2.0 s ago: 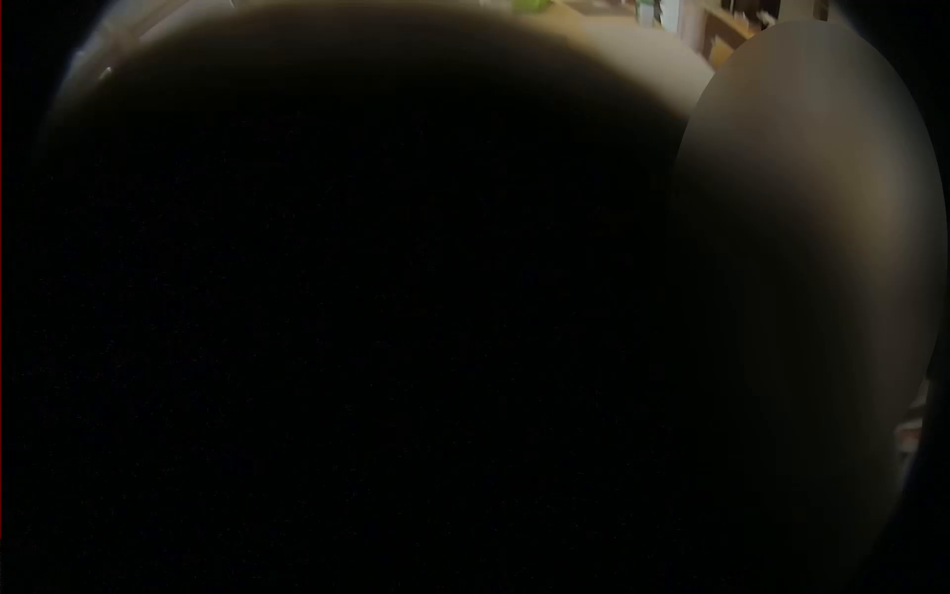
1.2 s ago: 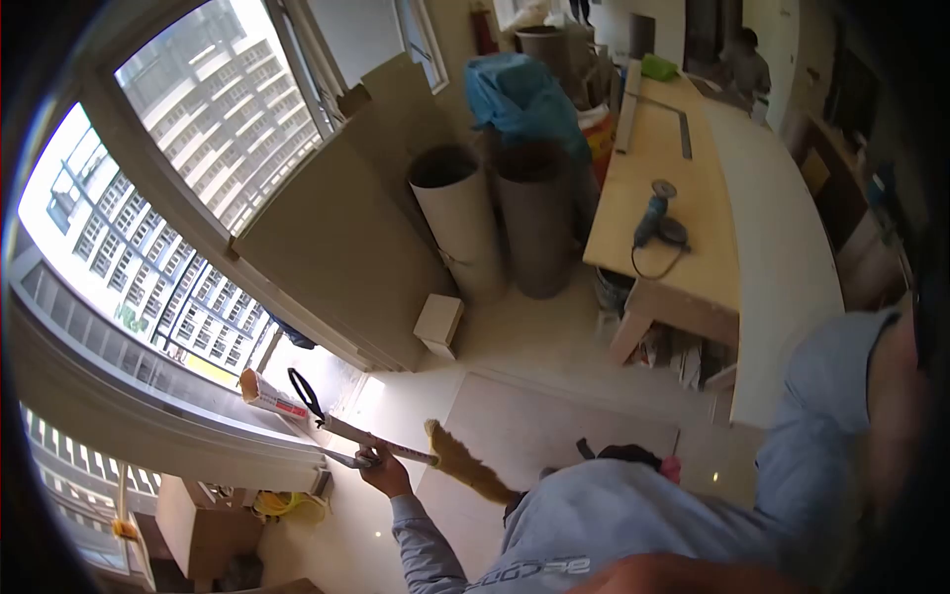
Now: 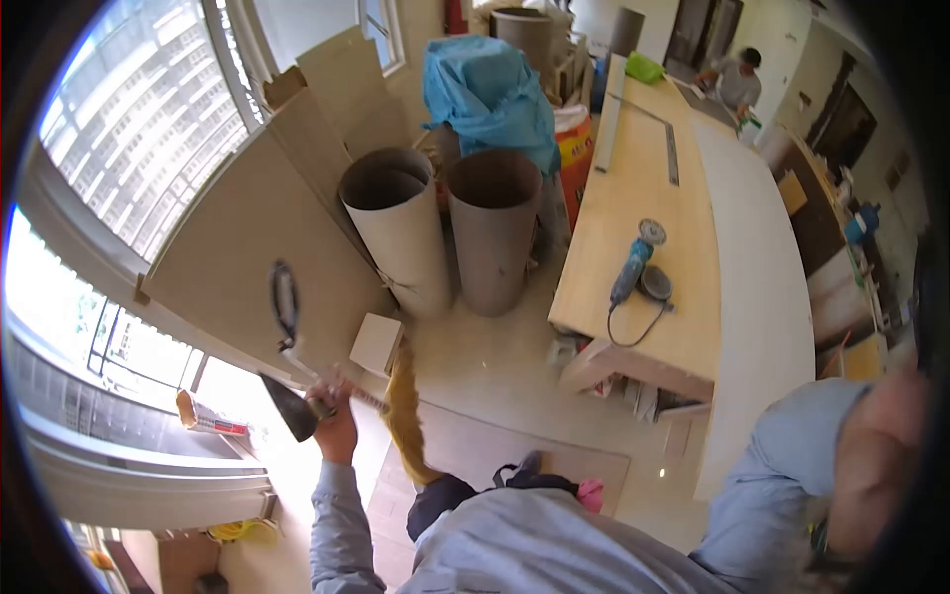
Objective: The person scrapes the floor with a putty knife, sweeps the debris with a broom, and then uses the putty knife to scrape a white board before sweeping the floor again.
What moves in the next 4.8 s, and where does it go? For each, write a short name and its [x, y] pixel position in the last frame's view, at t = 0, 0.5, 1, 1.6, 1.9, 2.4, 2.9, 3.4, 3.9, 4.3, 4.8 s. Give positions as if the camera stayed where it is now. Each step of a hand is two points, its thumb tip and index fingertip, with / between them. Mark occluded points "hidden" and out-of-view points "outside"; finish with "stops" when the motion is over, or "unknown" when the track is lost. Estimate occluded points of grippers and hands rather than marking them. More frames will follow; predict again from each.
yellow grass broom with long handle: [383, 410] [435, 358] [544, 430] [533, 515] [532, 525] [539, 518] [539, 517] [556, 496] stops
putty knife with black and yellow handle: [300, 411] [390, 370] [425, 353] [499, 374] [519, 386] [508, 389] [515, 391] [510, 392] [507, 390] [502, 400] [510, 395]
left hand: [344, 388]/[330, 399] [411, 382]/[412, 372] [416, 366]/[408, 357] [490, 375]/[494, 367] [508, 387]/[518, 383] [498, 391]/[508, 388] [508, 395]/[515, 389] [516, 394]/[517, 389] [515, 388]/[509, 390] [509, 388]/[504, 391] [520, 382]/[513, 383]
right hand: [897, 340]/[909, 323] [426, 354]/[407, 364] [526, 480]/[526, 479] [467, 530]/[481, 533] [447, 524]/[454, 532] [451, 515]/[454, 522] [457, 512]/[458, 516] [561, 453]/[565, 454] [508, 391]/[512, 397] [504, 399]/[507, 400] [521, 392]/[519, 398]

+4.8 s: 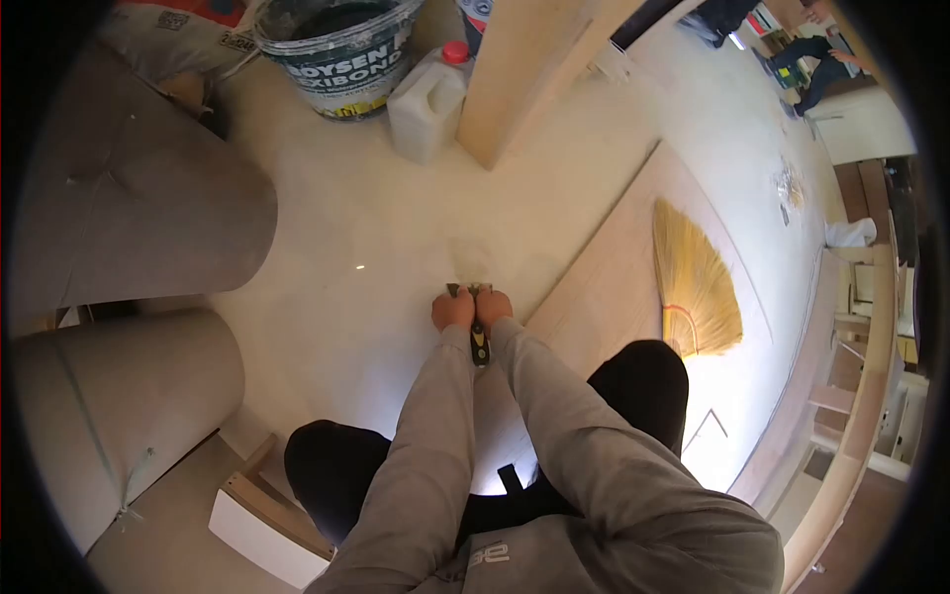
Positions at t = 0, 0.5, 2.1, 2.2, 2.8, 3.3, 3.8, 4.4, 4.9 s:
putty knife with black and yellow handle: [477, 315] [469, 325] [478, 315] [479, 301] [481, 302] [484, 310] [482, 311] [481, 310] [482, 290]
left hand: [463, 286]/[455, 301] [466, 291]/[454, 301] [458, 282]/[456, 300] [463, 284]/[463, 303] [459, 274]/[462, 291] [459, 280]/[458, 294] [456, 282]/[458, 299] [453, 279]/[456, 295] [460, 262]/[459, 279]
right hand: [479, 288]/[485, 295] [461, 306]/[470, 301] [468, 290]/[480, 298] [473, 291]/[476, 299] [472, 279]/[472, 291] [473, 282]/[475, 293] [469, 287]/[475, 295] [470, 282]/[471, 291] [476, 264]/[474, 275]

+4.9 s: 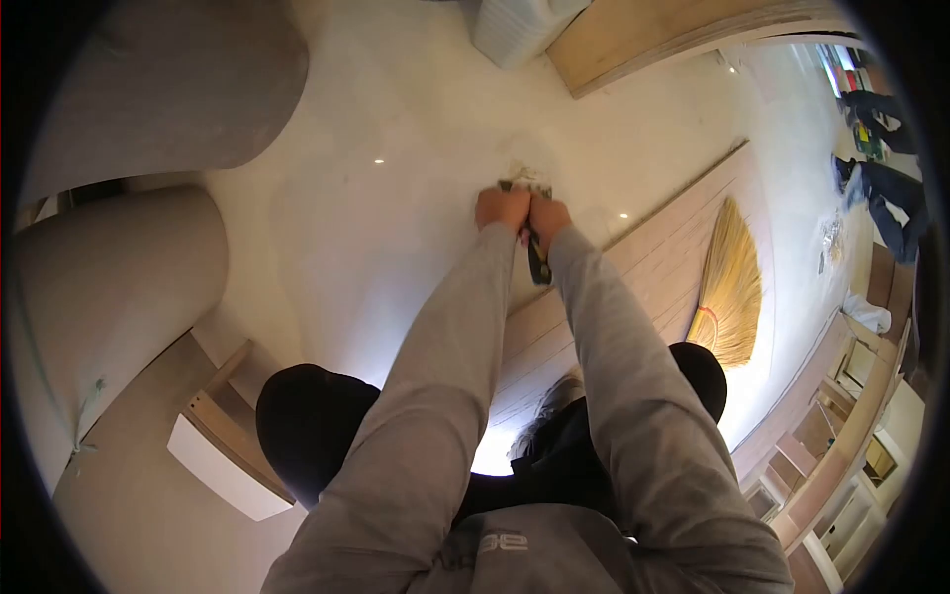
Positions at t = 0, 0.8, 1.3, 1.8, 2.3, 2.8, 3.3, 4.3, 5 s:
putty knife with black and yellow handle: [531, 229] [549, 219] [551, 239] [525, 228] [527, 221] [524, 226] [527, 182] [531, 192] [527, 198]
left hand: [518, 191]/[510, 208] [536, 183]/[532, 202] [531, 195]/[522, 212] [510, 188]/[502, 205] [511, 183]/[513, 203] [502, 181]/[497, 197] [509, 149]/[512, 165] [507, 151]/[513, 167] [505, 157]/[507, 171]
right hand: [530, 196]/[523, 208] [548, 189]/[538, 211] [550, 198]/[539, 218] [516, 190]/[525, 205] [520, 182]/[515, 206] [514, 190]/[514, 198] [520, 151]/[513, 172] [524, 158]/[515, 175] [513, 167]/[510, 176]

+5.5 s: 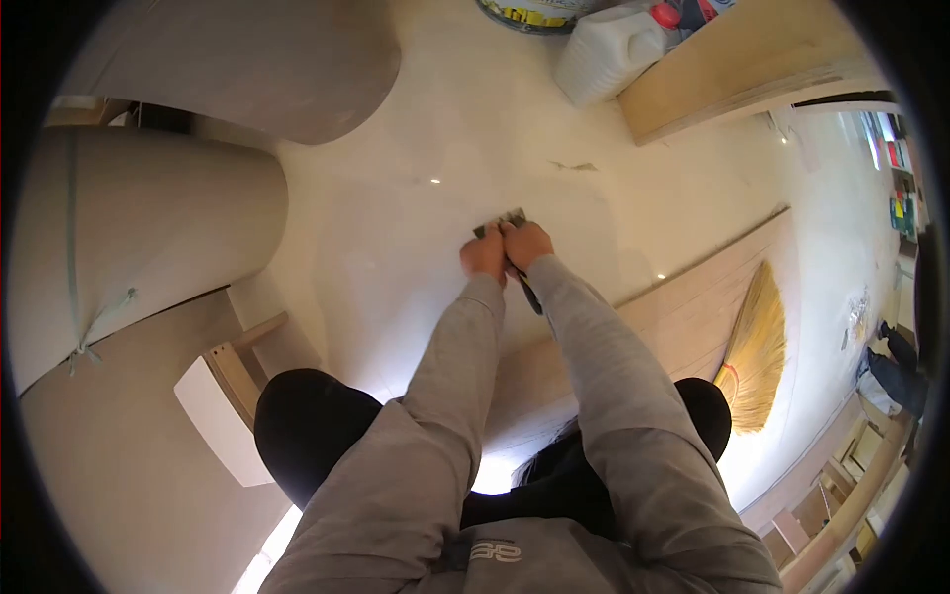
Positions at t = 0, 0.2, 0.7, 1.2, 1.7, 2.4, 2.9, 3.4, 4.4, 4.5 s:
putty knife with black and yellow handle: [509, 255] [488, 234] [488, 247] [472, 226] [432, 220] [442, 216] [590, 259] [596, 265] [594, 224] [603, 245]
left hand: [493, 220]/[497, 238] [473, 213]/[485, 228] [465, 211]/[474, 222] [453, 205]/[467, 220] [409, 198]/[423, 203] [417, 189]/[428, 204] [581, 237]/[572, 236] [593, 243]/[592, 249] [583, 204]/[578, 212] [594, 223]/[589, 231]
right hand: [503, 220]/[515, 240] [482, 213]/[492, 231] [475, 210]/[485, 227] [457, 205]/[469, 231] [417, 199]/[431, 219] [427, 190]/[442, 206] [700, 249]/[703, 257] [641, 266]/[643, 282] [599, 194]/[592, 215] [609, 212]/[613, 233]

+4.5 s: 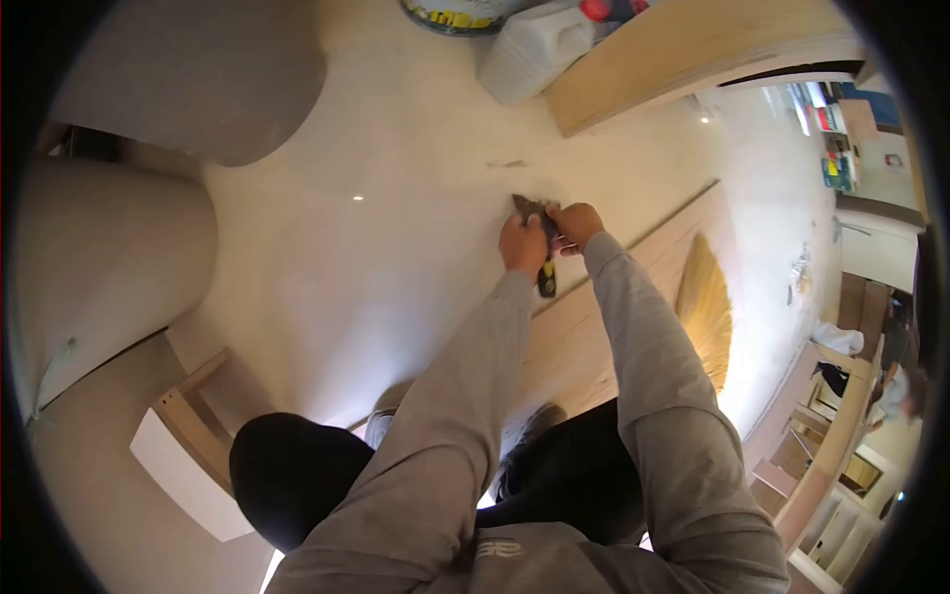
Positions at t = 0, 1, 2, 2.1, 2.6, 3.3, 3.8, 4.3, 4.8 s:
yellow grass broom with long handle: [705, 324] hidden [730, 380] [771, 378] hidden [869, 156] [836, 187] hidden [855, 177]
putty knife with black and yellow handle: [543, 238] [542, 234] [512, 244] [528, 252] [708, 476] hidden hidden hidden hidden
left hand: [532, 217]/[527, 225] [532, 212]/[537, 220] [525, 219]/[512, 220] [540, 226]/[523, 229] [766, 388]/[642, 370] unknown
right hand: [546, 205]/[551, 225] [635, 202]/[639, 217] [682, 498]/[673, 493] [713, 512]/[713, 512] unknown

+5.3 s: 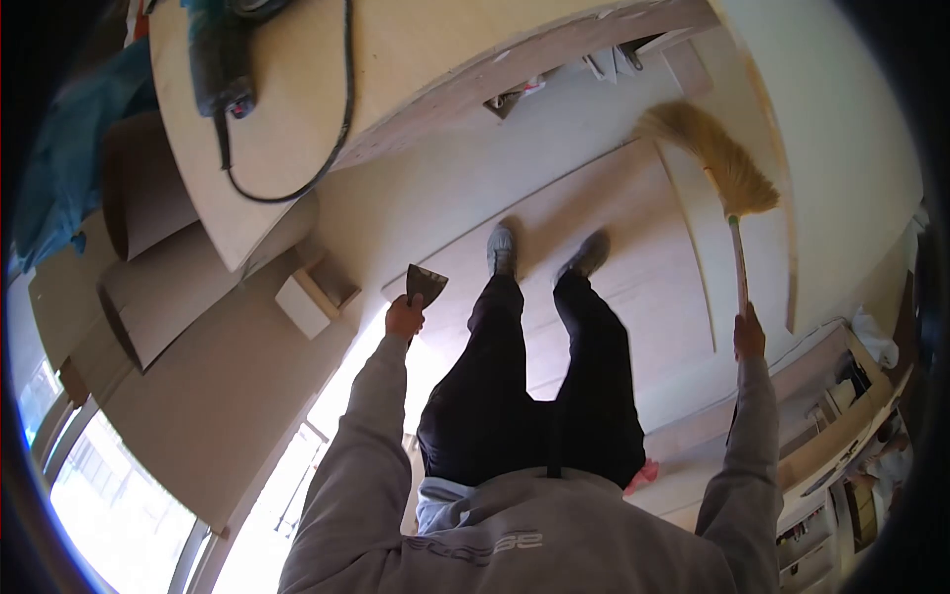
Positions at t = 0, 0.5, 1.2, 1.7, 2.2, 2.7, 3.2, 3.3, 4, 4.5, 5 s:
yellow grass broom with long handle: [732, 200] [698, 177] [694, 183] [694, 181] [695, 184] [695, 179] [695, 182] [695, 182] [694, 186] stops
putty knife with black and yellow handle: [420, 296] [440, 188] [449, 171] [432, 178] [426, 173] [540, 160] [581, 149] [591, 143] [586, 145] [586, 146] [592, 134]
left hand: [420, 297]/[417, 303] [440, 178]/[443, 192] [451, 167]/[445, 183] [430, 167]/[433, 181] [429, 166]/[429, 181] [542, 156]/[529, 158] [586, 145]/[577, 150] [591, 141]/[581, 144] [588, 142]/[578, 146] [592, 140]/[583, 145] [597, 129]/[587, 131]
right hand: [739, 316]/[748, 298] [693, 276]/[705, 268] [699, 277]/[710, 264] [694, 279]/[705, 266] [693, 279]/[705, 266] [689, 276]/[704, 263] [684, 273]/[699, 262] [682, 273]/[698, 262] [683, 278]/[697, 264] [685, 280]/[698, 266] [688, 284]/[700, 269]

